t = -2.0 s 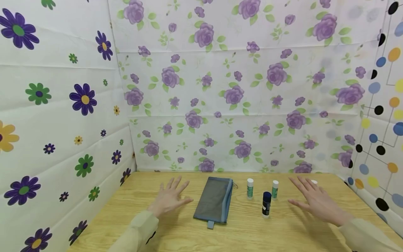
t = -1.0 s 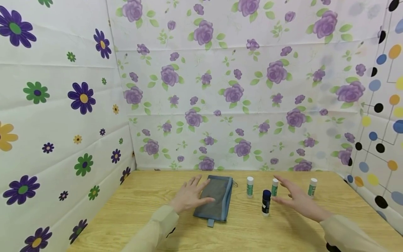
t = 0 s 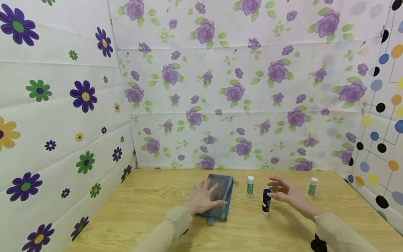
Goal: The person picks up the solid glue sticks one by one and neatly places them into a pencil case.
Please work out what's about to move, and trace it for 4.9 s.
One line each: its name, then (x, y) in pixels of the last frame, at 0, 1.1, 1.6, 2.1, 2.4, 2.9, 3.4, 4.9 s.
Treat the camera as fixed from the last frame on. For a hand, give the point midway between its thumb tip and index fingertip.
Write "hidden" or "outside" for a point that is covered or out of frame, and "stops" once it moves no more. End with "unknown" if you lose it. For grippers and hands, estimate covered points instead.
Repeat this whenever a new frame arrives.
dark blue glue stick: (266, 202) (266, 201) (266, 201) (267, 201) (266, 201) (262, 199) (257, 198) (242, 193)
right hand: (266, 183) (264, 190) (263, 193) (262, 196) (262, 195) (258, 193) (253, 191) (237, 186)

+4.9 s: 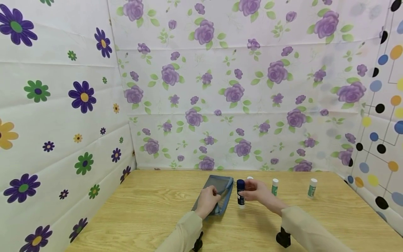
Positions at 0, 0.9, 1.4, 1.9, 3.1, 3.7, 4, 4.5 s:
dark blue glue stick: (241, 194) (232, 193) (230, 193) (228, 194) stops
right hand: (237, 187) (229, 184) (226, 185) (225, 187) stops

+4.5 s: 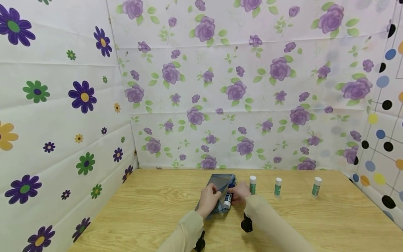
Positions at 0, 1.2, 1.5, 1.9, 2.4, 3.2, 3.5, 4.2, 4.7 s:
right hand: (226, 189) (227, 187) (228, 187) (235, 181) (242, 175) (251, 164) (250, 165) (250, 170) (250, 173)

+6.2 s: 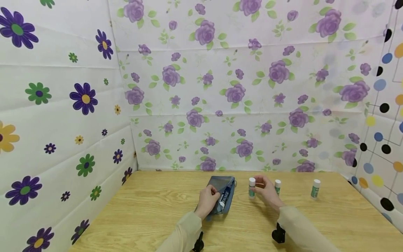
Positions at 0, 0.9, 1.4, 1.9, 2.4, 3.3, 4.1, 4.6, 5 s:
green and white glue stick: (252, 188) (252, 188) (252, 188) (250, 187) (249, 187) (247, 186) (242, 189) (241, 189) (238, 192)
right hand: (249, 181) (248, 181) (248, 180) (246, 180) (245, 180) (244, 178) (241, 179) (238, 181) (236, 184)

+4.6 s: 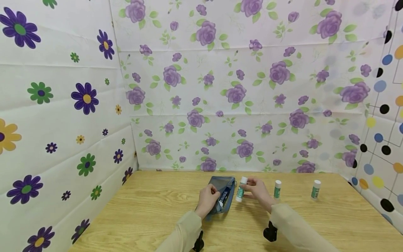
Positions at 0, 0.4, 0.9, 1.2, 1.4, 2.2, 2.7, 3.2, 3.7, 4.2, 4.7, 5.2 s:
green and white glue stick: (241, 190) (239, 192) (235, 194) (234, 194) (234, 195) (231, 196) (229, 197) (228, 198) (227, 198) (225, 195) stops
right hand: (239, 181) (236, 184) (233, 186) (233, 186) (232, 187) (228, 190) (227, 190) (227, 193) (228, 194) (227, 191) (230, 187) (233, 185)

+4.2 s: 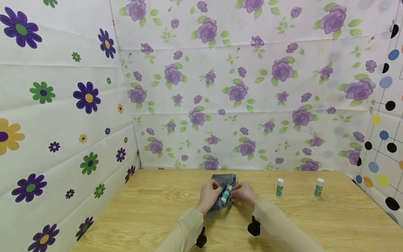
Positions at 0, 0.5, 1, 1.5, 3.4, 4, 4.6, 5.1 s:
right hand: (228, 190) (232, 186) (235, 183) (235, 180) (258, 161) (267, 157) (273, 162) (277, 166)

